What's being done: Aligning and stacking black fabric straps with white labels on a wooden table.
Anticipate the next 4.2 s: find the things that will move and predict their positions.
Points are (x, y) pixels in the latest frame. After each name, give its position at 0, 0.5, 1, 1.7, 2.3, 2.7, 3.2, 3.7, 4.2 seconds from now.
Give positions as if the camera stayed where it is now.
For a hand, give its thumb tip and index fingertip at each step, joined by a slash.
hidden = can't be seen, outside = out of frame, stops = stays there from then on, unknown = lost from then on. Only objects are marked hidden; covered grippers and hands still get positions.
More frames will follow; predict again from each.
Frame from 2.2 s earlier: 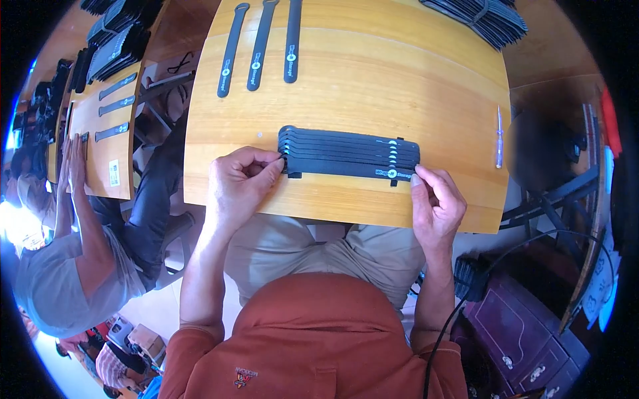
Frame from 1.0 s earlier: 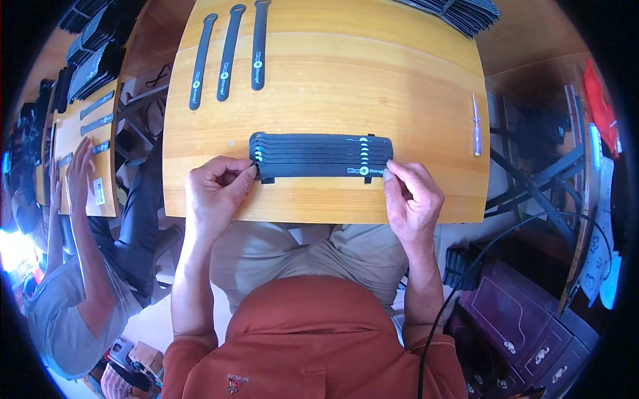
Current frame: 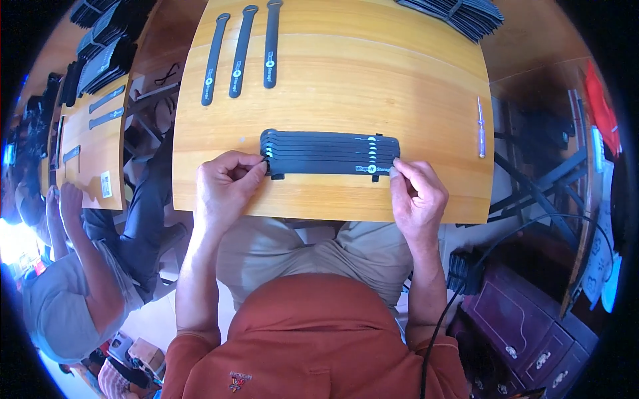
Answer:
black fabric strap with white label: (272, 43) (272, 43) (272, 43) (272, 43) (272, 43) (272, 43) (272, 43) (270, 39) (340, 33)
left hand: (261, 166)/(260, 164) (261, 166)/(260, 163) (262, 167)/(261, 162) (262, 165)/(262, 155) (262, 163)/(264, 154) (264, 170)/(264, 159) (265, 187)/(260, 160) stops
right hand: (396, 172)/(397, 164) (397, 171)/(397, 163) (397, 170)/(396, 163) (394, 172)/(396, 163) (279, 207)/(288, 162) (362, 201)/(381, 165) (368, 188)/(384, 162) (276, 97)/(277, 76) (328, 78)/(331, 71)

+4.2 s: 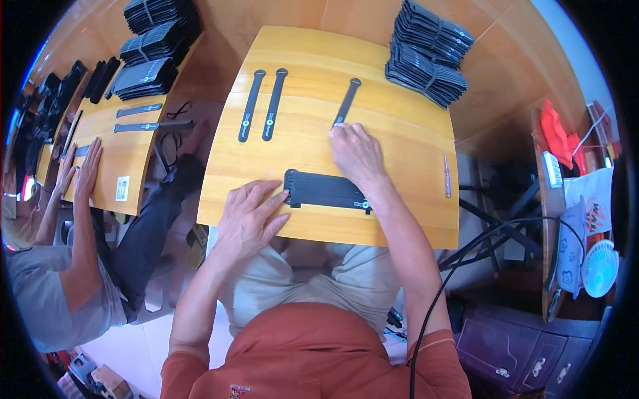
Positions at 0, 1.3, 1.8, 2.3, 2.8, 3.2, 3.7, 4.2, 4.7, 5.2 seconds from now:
black fabric strap with white label: (346, 103) (313, 220) (328, 209) (333, 204) stops
left hand: (284, 218)/(283, 194) (261, 202)/(263, 201) (276, 204)/(275, 203) (279, 200)/(279, 201) (279, 202)/(278, 203) stops
right hand: (334, 138)/(336, 132) (367, 239)/(367, 233) (383, 218)/(380, 212) (387, 211)/(384, 202) stops

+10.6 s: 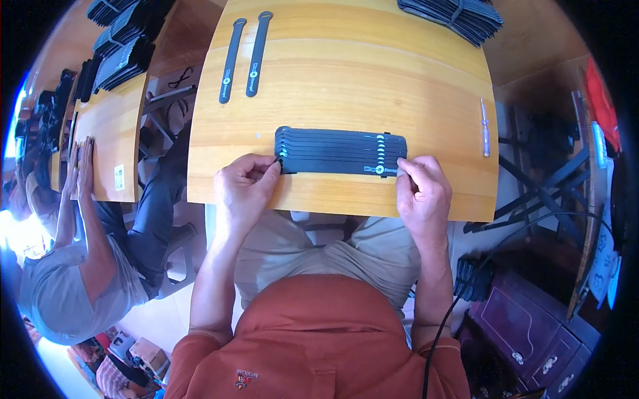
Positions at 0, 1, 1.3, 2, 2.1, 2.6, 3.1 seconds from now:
left hand: (275, 166)/(273, 165) (269, 162)/(268, 161) (271, 162)/(268, 160) (274, 165)/(268, 160) (276, 170)/(270, 163) (296, 193)/(297, 176) (295, 195)/(296, 174)
right hand: (406, 173)/(401, 163) (312, 205)/(326, 178) (315, 206)/(330, 177) (317, 203)/(331, 177) (318, 203)/(331, 176) (322, 203)/(333, 179) (302, 204)/(316, 172)

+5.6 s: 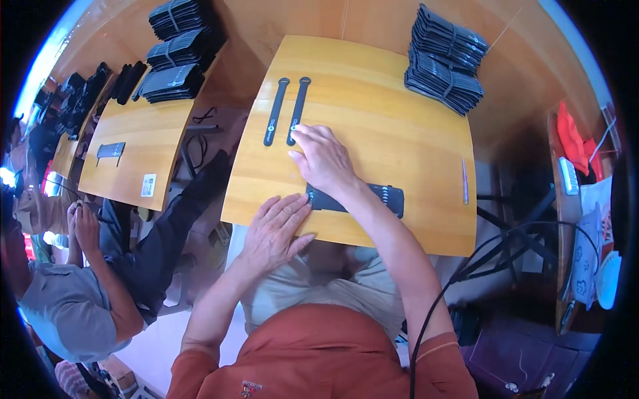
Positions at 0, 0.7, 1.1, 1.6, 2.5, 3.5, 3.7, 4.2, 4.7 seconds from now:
black fabric strap with white label: (299, 109) (345, 107) (307, 207) (347, 233) (352, 215) stops
left hand: (312, 237)/(306, 206) (311, 235)/(305, 207) (323, 227)/(339, 213) (294, 217)/(298, 218) (298, 211)/(299, 205) stops
right hand: (296, 153)/(298, 139) (352, 140)/(352, 140) (363, 250)/(366, 248) (391, 250)/(394, 242) (400, 226)/(400, 218) (399, 223)/(400, 217) stops

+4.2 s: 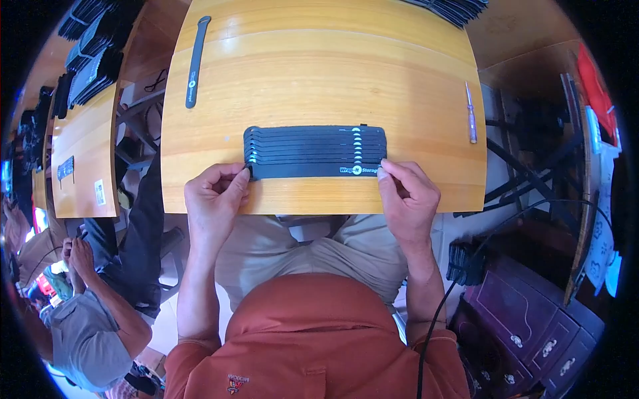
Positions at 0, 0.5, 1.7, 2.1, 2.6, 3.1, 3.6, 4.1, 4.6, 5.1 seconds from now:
right hand: (383, 173)/(382, 163) (382, 172)/(381, 162) (383, 170)/(382, 163) (384, 170)/(383, 162) (385, 170)/(382, 162) (399, 171)/(399, 157) (271, 208)/(280, 169) (283, 207)/(300, 166) (317, 200)/(335, 162) (352, 189)/(371, 160)

